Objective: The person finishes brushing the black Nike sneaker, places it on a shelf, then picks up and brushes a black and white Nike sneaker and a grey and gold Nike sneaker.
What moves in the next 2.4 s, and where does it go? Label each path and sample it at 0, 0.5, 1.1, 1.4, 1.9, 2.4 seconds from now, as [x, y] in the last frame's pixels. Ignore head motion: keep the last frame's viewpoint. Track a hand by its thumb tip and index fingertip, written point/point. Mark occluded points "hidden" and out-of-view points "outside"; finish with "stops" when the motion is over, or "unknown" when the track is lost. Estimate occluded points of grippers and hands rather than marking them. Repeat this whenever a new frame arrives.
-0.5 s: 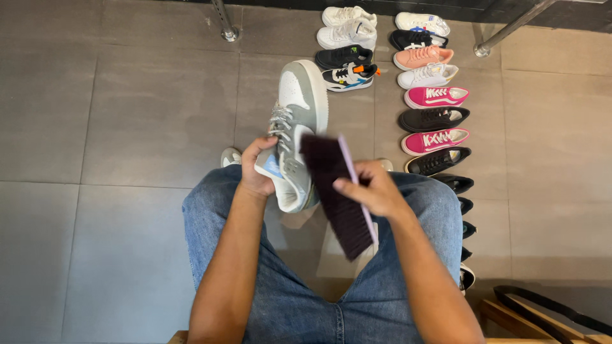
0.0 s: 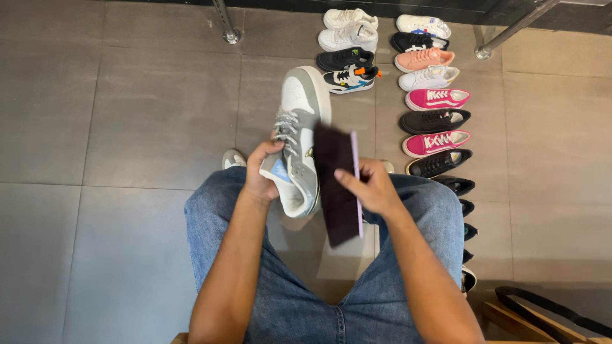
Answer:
grey and white Nike sneaker with gold swoosh: [297, 141] [304, 146] [300, 144] [303, 148] [302, 148] [308, 153]
purple brush with dark bristles: [338, 185] [357, 152] [362, 155] [357, 152] [363, 146] [368, 138]
left hand: [283, 150]/[290, 136] [292, 159]/[291, 118] [285, 153]/[287, 118] [290, 159]/[290, 117] [284, 155]/[291, 123] [289, 155]/[300, 138]
right hand: [343, 177]/[351, 186] [360, 152]/[364, 165] [364, 152]/[367, 164] [357, 152]/[362, 166] [366, 140]/[367, 156] [369, 131]/[373, 152]

